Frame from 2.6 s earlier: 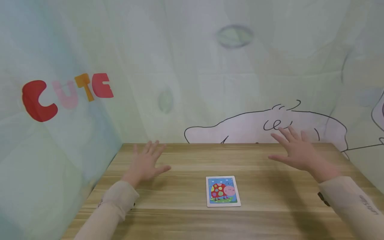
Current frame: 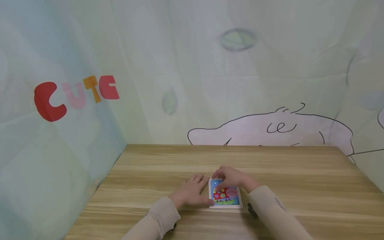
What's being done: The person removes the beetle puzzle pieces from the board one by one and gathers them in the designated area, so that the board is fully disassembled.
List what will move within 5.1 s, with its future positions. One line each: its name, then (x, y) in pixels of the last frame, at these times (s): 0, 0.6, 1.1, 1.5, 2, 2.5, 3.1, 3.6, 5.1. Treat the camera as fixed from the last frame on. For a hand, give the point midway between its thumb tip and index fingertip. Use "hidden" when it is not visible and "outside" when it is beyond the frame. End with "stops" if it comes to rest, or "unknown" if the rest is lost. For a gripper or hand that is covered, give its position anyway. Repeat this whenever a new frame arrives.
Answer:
small blue corner puzzle piece: (215, 184) (215, 184) (214, 183) (214, 182) (214, 182) (215, 181) (224, 172) (243, 169) (259, 172)
right hand: (206, 183) (207, 184) (207, 183) (207, 183) (207, 180) (207, 179) (218, 168) (236, 164) (253, 169)

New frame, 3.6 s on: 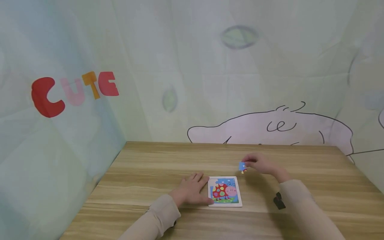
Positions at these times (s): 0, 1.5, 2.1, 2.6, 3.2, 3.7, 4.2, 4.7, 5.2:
small blue corner puzzle piece: (242, 167) (259, 171) stops
right hand: (235, 163) (253, 168) (253, 166) (245, 160) (228, 163) (218, 171) (214, 178) stops

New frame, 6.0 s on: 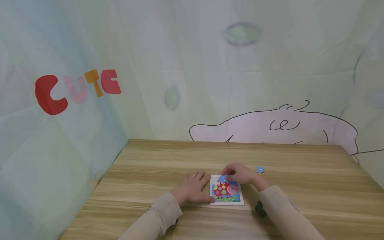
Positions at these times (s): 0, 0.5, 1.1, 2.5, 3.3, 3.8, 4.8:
wide blue and red puzzle piece: (223, 179) (223, 179) (234, 173) (277, 168) (279, 171) stops
right hand: (216, 176) (217, 176) (228, 169) (269, 165) (272, 168) (273, 169) (270, 164)

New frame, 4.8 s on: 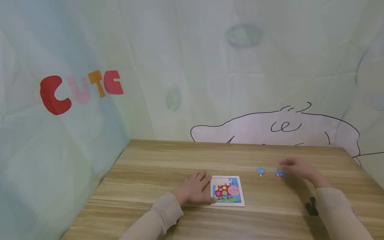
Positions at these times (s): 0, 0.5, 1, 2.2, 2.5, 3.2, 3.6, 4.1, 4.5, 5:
right hand: (272, 165) (257, 160) (243, 161) (224, 176) (223, 179) (223, 184) (224, 185) (224, 184) (224, 184) (223, 181)

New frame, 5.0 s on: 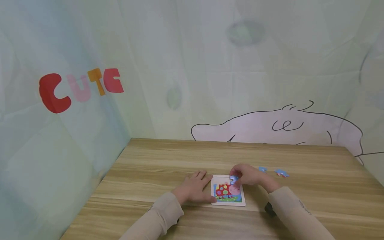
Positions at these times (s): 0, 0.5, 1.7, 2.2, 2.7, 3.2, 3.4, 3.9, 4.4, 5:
blue puzzle piece with beetle antennae: (234, 179) (234, 179) (239, 178) (259, 171) (282, 168) (293, 170) (296, 171) (299, 175) stops
right hand: (224, 180) (225, 180) (231, 175) (250, 168) (273, 164) (284, 166) (287, 167) (291, 170) stops

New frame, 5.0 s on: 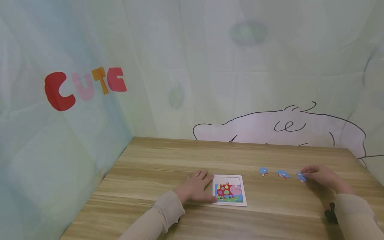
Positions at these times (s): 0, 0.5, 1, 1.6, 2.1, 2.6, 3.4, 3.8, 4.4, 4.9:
right hand: (294, 172) (291, 165) (275, 159) (248, 163) (228, 171) (217, 176) (212, 184) (211, 186) stops

